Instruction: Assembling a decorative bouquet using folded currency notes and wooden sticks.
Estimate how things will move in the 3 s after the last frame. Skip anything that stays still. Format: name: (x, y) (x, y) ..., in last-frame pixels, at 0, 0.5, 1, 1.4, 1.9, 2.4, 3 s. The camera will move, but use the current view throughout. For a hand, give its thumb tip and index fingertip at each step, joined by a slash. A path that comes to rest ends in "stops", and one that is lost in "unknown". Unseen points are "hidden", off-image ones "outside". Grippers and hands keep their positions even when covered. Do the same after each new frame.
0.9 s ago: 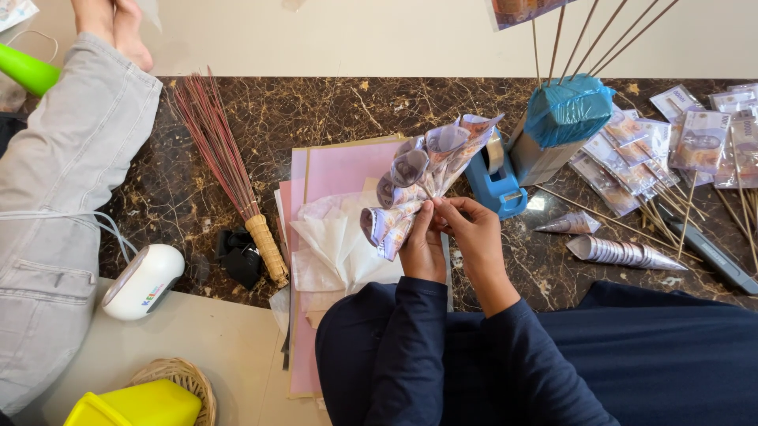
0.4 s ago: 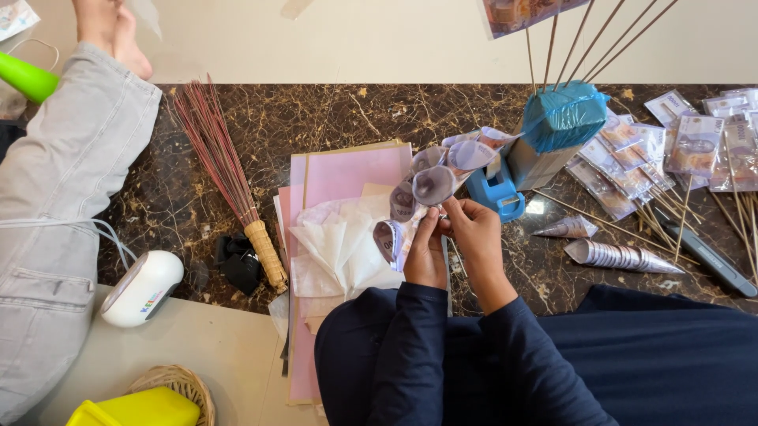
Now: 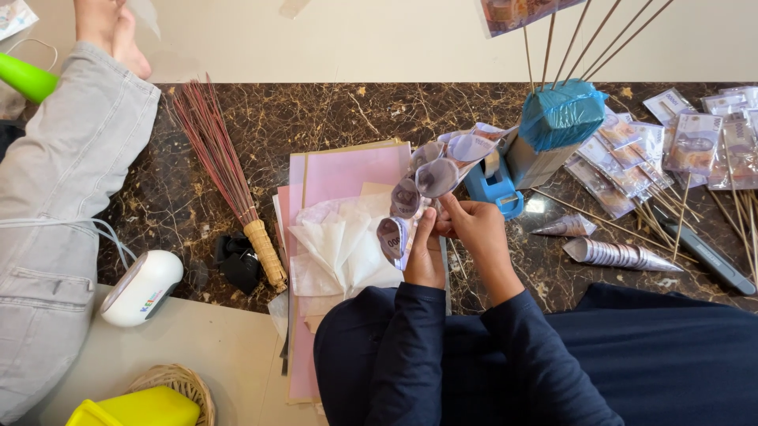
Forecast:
fan-shaped bouquet of banknote cones: (434, 185) (436, 185) (439, 181) (442, 180) (439, 177) (452, 177) (470, 176)
left hand: (428, 207)/(434, 205) (427, 207)/(430, 199) (438, 207)/(414, 195) (441, 208)/(414, 197) (434, 199)/(404, 189) (444, 202)/(413, 188) (463, 206)/(452, 204)
right hand: (445, 195)/(442, 218) (437, 216)/(440, 218) (438, 219)/(441, 219) (445, 217)/(446, 226) (437, 222)/(461, 206) (447, 213)/(469, 193) (475, 198)/(475, 203)

